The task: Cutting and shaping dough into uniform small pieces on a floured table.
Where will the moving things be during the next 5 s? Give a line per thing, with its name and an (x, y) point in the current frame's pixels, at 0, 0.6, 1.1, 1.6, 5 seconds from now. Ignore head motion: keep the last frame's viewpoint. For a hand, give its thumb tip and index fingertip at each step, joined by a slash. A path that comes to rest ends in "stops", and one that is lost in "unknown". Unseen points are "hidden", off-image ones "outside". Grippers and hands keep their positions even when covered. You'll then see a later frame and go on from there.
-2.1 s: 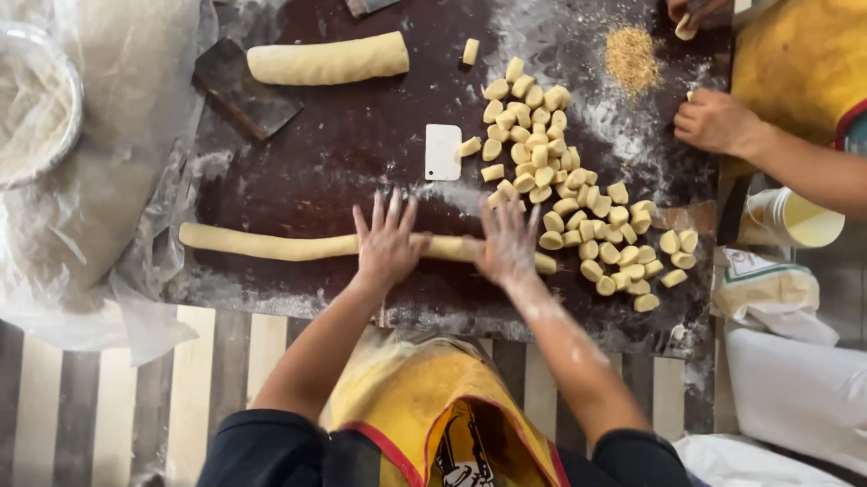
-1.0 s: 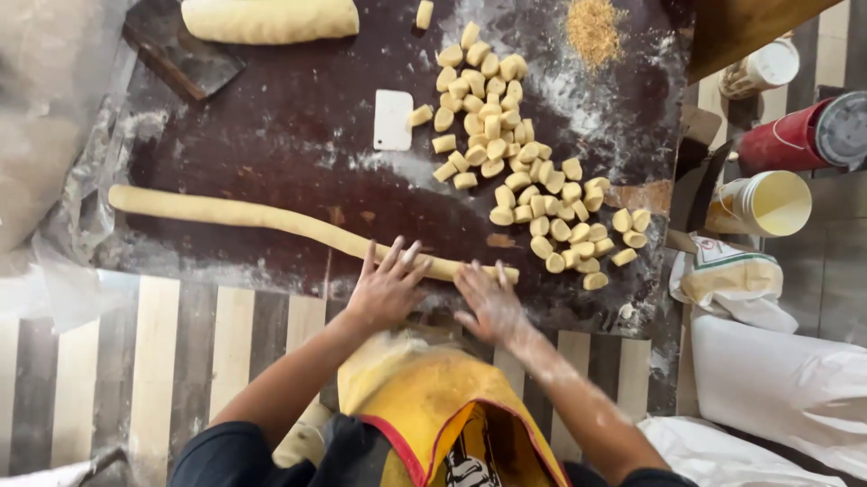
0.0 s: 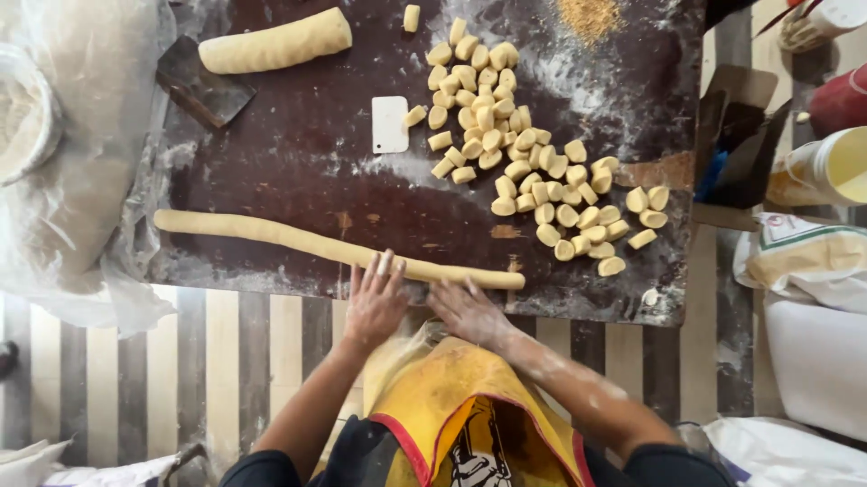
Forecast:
long dough rope: (339, 252) (375, 253) (336, 235) (325, 189) (336, 178)
left hand: (410, 292)/(399, 260) (388, 273)/(392, 236) (262, 257)/(254, 219) (254, 169)/(232, 135) (395, 155)/(375, 125)
right hand: (440, 332)/(429, 296) (434, 281)/(435, 244) (320, 271)/(312, 242) (325, 194)/(328, 155) (421, 159)/(428, 123)

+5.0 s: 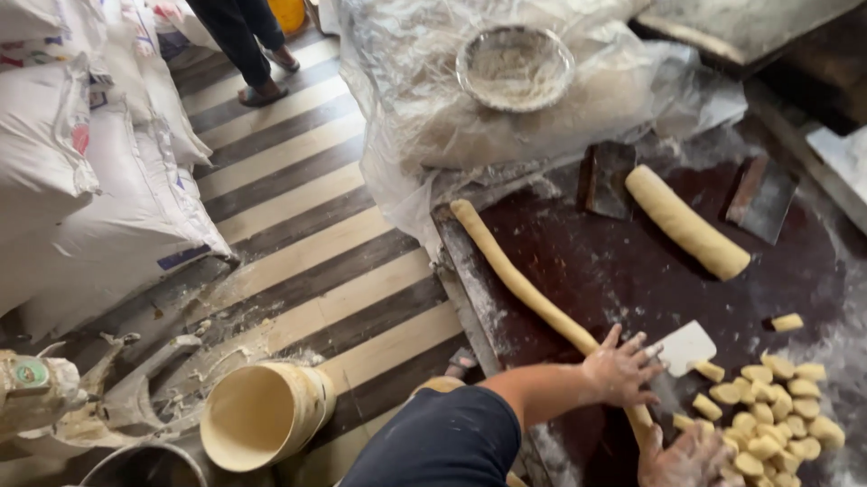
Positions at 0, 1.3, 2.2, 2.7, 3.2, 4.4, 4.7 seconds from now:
long dough rope: (583, 341) (516, 372) (536, 394) (557, 347) (527, 296) (577, 365) (567, 380)
left hand: (648, 406)/(661, 369) outside (485, 316)/(499, 308) (513, 304)/(536, 277) (520, 308)/(543, 284) (535, 246)/(552, 218) (521, 261)/(539, 231)
right hand: (653, 429)/(698, 430) outside (542, 433)/(577, 424) (514, 325)/(535, 303) (559, 317)/(588, 307) (542, 296)/(580, 291) (528, 305)/(558, 288)

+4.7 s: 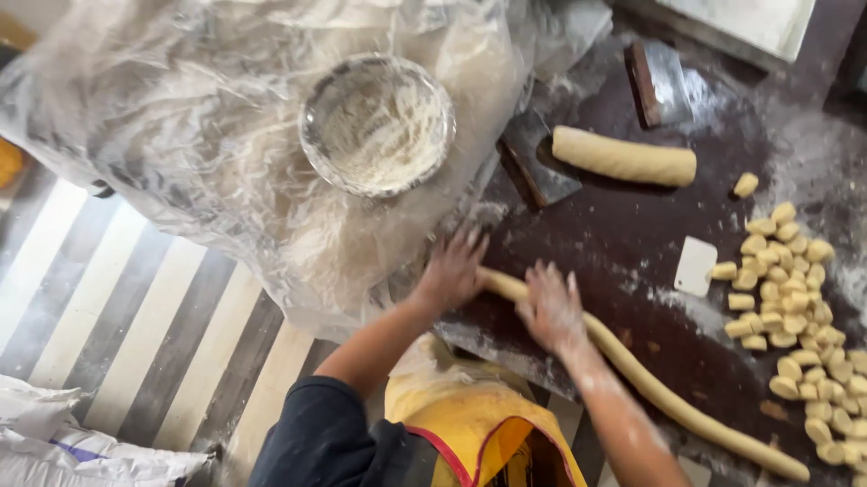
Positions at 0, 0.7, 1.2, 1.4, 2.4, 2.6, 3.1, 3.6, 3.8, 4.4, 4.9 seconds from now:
long dough rope: (616, 354) (612, 302) (571, 343) (583, 353) (608, 357) (578, 328) (568, 322) (568, 318) (562, 319) (588, 327) (569, 340)
left hand: (492, 276)/(485, 235) (513, 232)/(501, 196) (512, 332)/(514, 295) (543, 353)/(551, 319) (621, 402)/(628, 363) (628, 405)/(642, 369) (646, 402)/(654, 361) (711, 364)/(710, 319) (658, 419)/(672, 381) (689, 434)/(707, 392) (689, 433)/(704, 420)
right hand: (523, 303)/(535, 268) (546, 268)/(569, 239) (568, 354)/(581, 329) (582, 370)/(594, 345) (634, 416)/(649, 383) (647, 404)/(667, 377) (646, 426)/(666, 386) (699, 388)/(742, 364) (670, 441)/(701, 410) (697, 443)/(734, 419) (749, 471)/(771, 467)

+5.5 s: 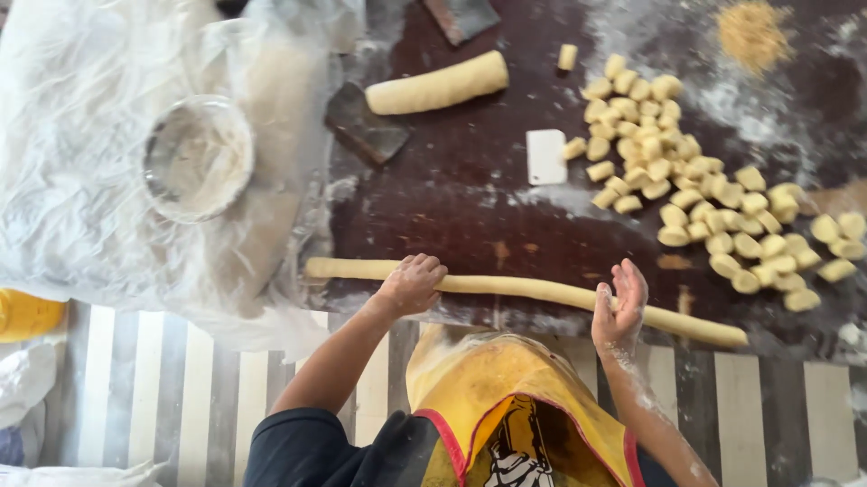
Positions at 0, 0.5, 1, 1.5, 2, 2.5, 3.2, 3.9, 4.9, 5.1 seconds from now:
long dough rope: (528, 288) (462, 277) (450, 258) (450, 258) (450, 258) (543, 298) (476, 256) (467, 267) (461, 282) (461, 282)
dark metal dough scraper: (366, 126) (366, 126) (344, 122) (319, 130) (390, 186) (549, 240) (674, 311) (668, 301) (585, 380) (591, 352)
left hand: (437, 293)/(443, 272) (315, 289)/(322, 272) (359, 141)/(324, 127) (317, 123)/(315, 125) (384, 193)/(375, 179) (530, 250)/(519, 240) (647, 343)/(630, 317) (654, 337)/(634, 312) (575, 391)/(554, 365) (584, 377)/(564, 350)
right hand: (602, 287)/(626, 263) (467, 276)/(479, 254) (469, 284)/(487, 266) (514, 329)/(532, 314) (615, 329)/(632, 307) (621, 335)/(631, 306) (660, 327)/(658, 299) (653, 322)/(656, 304) (592, 195)/(577, 183) (646, 268)/(636, 255)

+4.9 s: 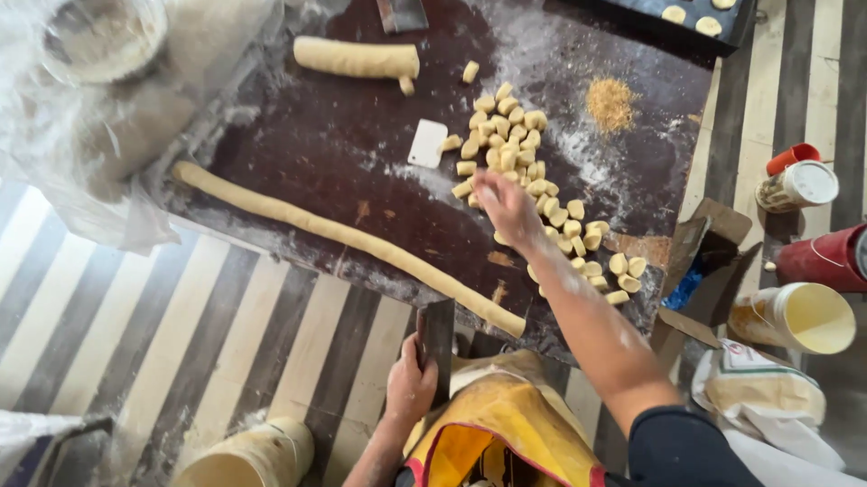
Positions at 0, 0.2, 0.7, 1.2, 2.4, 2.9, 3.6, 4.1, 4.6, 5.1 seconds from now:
long dough rope: (349, 237) (349, 237) (368, 226) (364, 222) (343, 227) (331, 214) (341, 217) (336, 217) (324, 215) (324, 215)
dark metal dough scraper: (435, 346) (445, 324) (507, 318) (503, 310) (495, 289) (478, 297) (488, 287) (470, 287) (467, 277) (467, 267)
small cut dough piece: hidden hidden hidden hidden hidden hidden hidden hidden (499, 294) (477, 287)
left hand: (429, 358)/(420, 334) (438, 348)/(430, 321) (496, 345)/(493, 310) (497, 339)/(488, 301) (487, 315)/(481, 279) (468, 319)/(462, 284) (477, 314)/(470, 276) (464, 319)/(452, 276) (461, 309)/(450, 263) (460, 295)/(453, 254)
right hand: (480, 194)/(476, 184) (518, 274)/(516, 264) (507, 332)/(514, 308) (517, 328)/(518, 312) (492, 318)/(501, 299) (627, 233)/(624, 220) (481, 307)/(488, 284) (478, 304)/(484, 284) (490, 295)/(486, 290) (469, 297)/(480, 281)

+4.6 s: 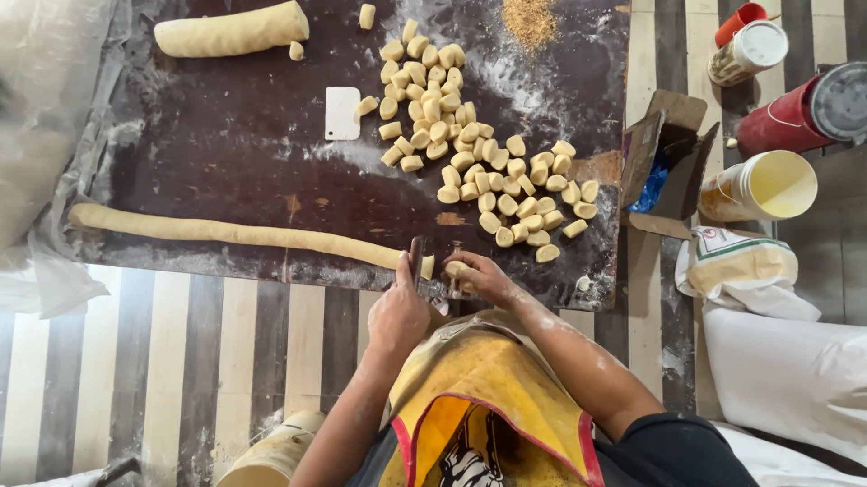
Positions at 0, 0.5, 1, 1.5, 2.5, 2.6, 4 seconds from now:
long dough rope: (244, 234) (244, 234) (244, 234) (244, 234) (231, 234) (227, 235) (222, 225)
dark metal dough scraper: (416, 261) (417, 248) (413, 257) (404, 262) (398, 256) (400, 235) (385, 253)
small cut dough piece: (455, 269) (433, 266) (496, 196) (571, 114) stops
small cut dough piece: hidden hidden hidden (424, 258) hidden hidden (512, 24)
left hand: (418, 296)/(394, 250) (417, 279)/(399, 238) (413, 284)/(396, 249) (405, 289)/(385, 246) (393, 289)/(384, 234) (396, 274)/(382, 221) (379, 282)/(360, 239)
right hand: (448, 271)/(445, 265) (429, 276)/(438, 255) (563, 147)/(557, 130) (439, 275)/(438, 248) (405, 273)/(410, 245) (407, 269)/(412, 247) (467, 174)/(466, 171)

